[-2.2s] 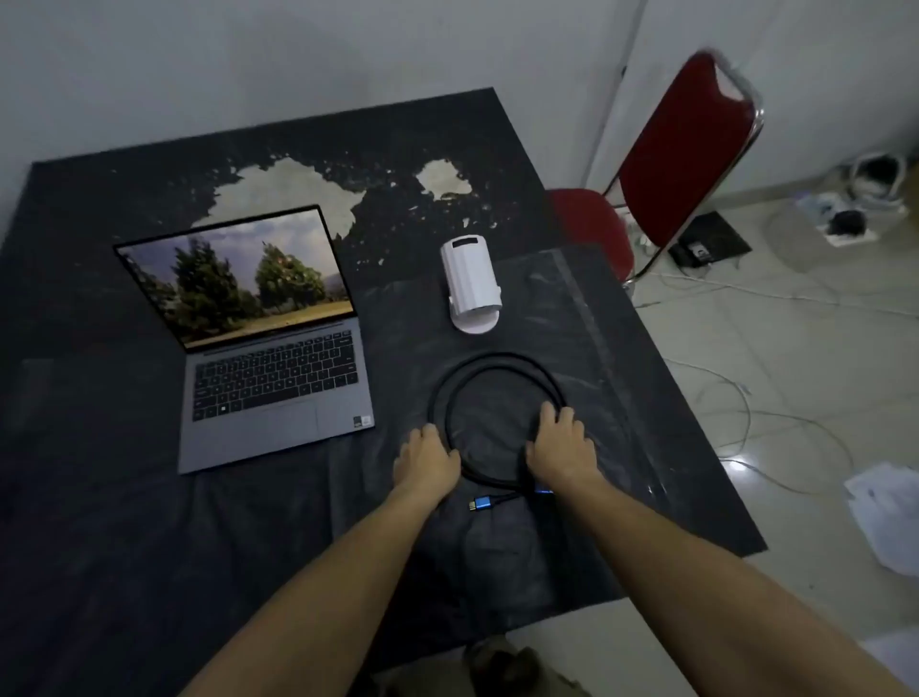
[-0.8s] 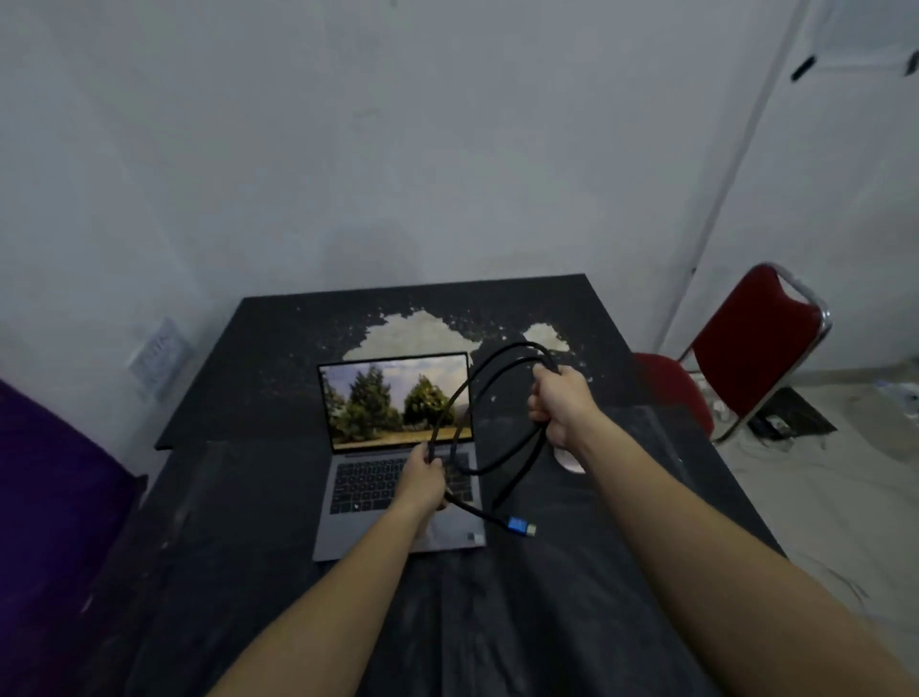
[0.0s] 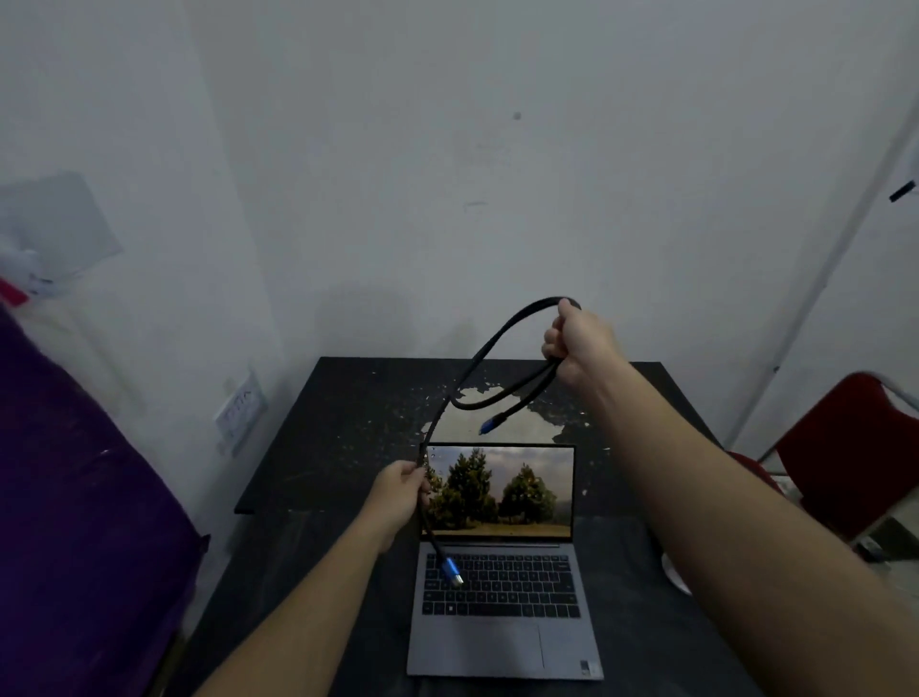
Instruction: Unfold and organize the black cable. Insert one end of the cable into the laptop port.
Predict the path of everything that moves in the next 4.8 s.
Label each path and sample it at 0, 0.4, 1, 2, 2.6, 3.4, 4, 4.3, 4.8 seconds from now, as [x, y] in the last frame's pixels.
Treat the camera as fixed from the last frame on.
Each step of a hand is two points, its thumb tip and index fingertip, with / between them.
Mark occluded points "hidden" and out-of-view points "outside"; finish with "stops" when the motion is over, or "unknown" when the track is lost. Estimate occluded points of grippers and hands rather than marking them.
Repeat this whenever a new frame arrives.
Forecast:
black cable with blue plugs: [514, 319] [481, 285] [440, 361] [414, 425] [409, 461] stops
left hand: [419, 471]/[427, 474] [383, 414]/[390, 411] [370, 435]/[372, 438] [341, 491]/[337, 482] [352, 521]/[344, 528] [400, 569]/[394, 587] [395, 567]/[393, 577] [394, 571]/[388, 579] [389, 591]/[393, 574]
right hand: [558, 311]/[562, 316] [518, 319]/[513, 324] [493, 405]/[493, 407] [442, 432]/[436, 424] [411, 547]/[409, 547] [577, 612]/[586, 599] stops

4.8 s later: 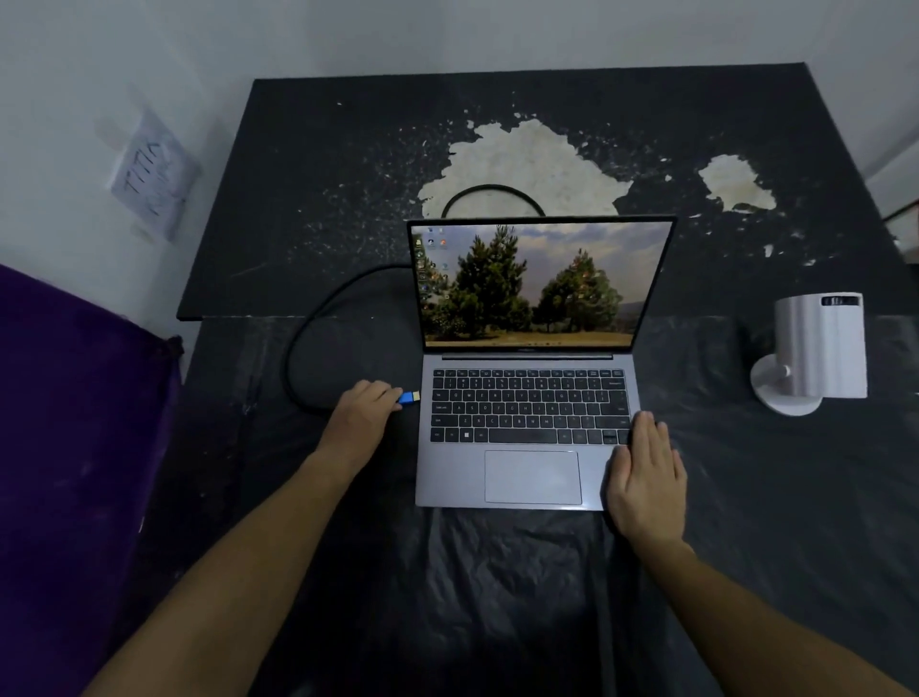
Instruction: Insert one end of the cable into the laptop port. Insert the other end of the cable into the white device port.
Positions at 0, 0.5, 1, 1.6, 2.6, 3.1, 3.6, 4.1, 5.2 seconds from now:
black cable with blue plugs: [389, 266] [392, 264] [393, 261] [394, 263] [384, 253] [459, 156] [466, 162] [469, 144] [723, 94]
left hand: [390, 415]/[394, 396] [390, 404]/[396, 388] [393, 400]/[400, 384] [397, 398]/[406, 384] [409, 394]/[411, 372] [397, 235]/[404, 232] [442, 222]/[433, 226] [441, 204]/[435, 217] [708, 24]/[697, 23]
right hand: [628, 450]/[645, 418] [628, 450]/[646, 417] [627, 450]/[644, 416] [627, 450]/[643, 416] [630, 434]/[637, 405] [518, 188]/[510, 183] [516, 185]/[513, 189] [520, 185]/[518, 188] [783, 61]/[713, 128]

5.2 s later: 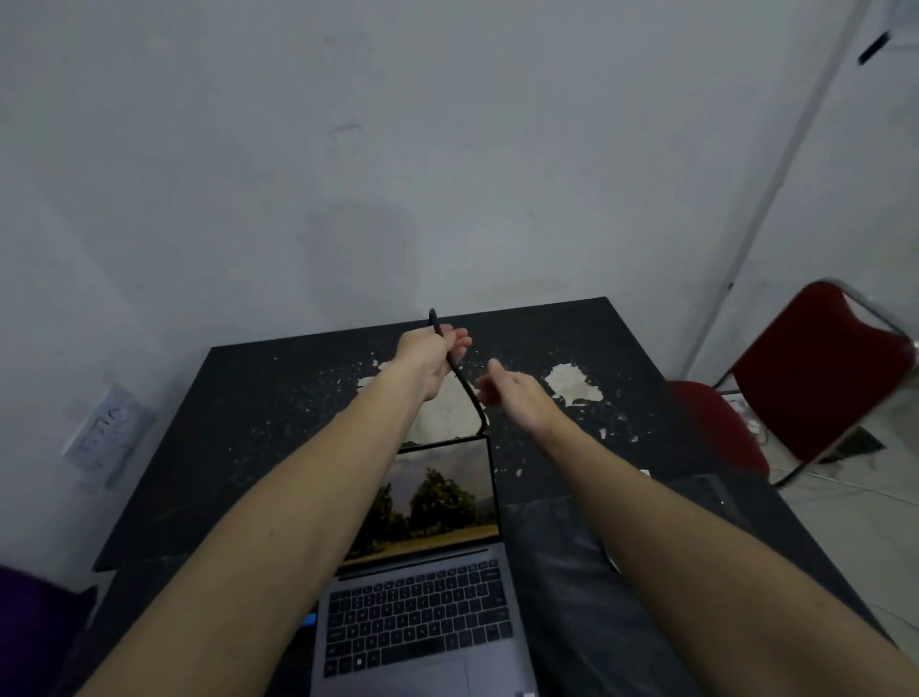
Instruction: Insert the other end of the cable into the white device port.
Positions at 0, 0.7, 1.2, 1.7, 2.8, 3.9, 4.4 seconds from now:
black cable with blue plugs: [462, 381] [554, 422] [573, 548] [670, 620] [594, 508] stops
left hand: [455, 340]/[456, 335] [524, 441]/[540, 450] [634, 573]/[637, 562] [637, 533]/[604, 523] [664, 491]/[629, 506] [681, 504]/[627, 504] [690, 519]/[630, 514]
right hand: [489, 362]/[474, 392] [654, 327]/[652, 330] [753, 376]/[729, 383] [704, 570]/[694, 587] [680, 559]/[668, 568] [689, 574]/[675, 581] [691, 582]/[676, 589]

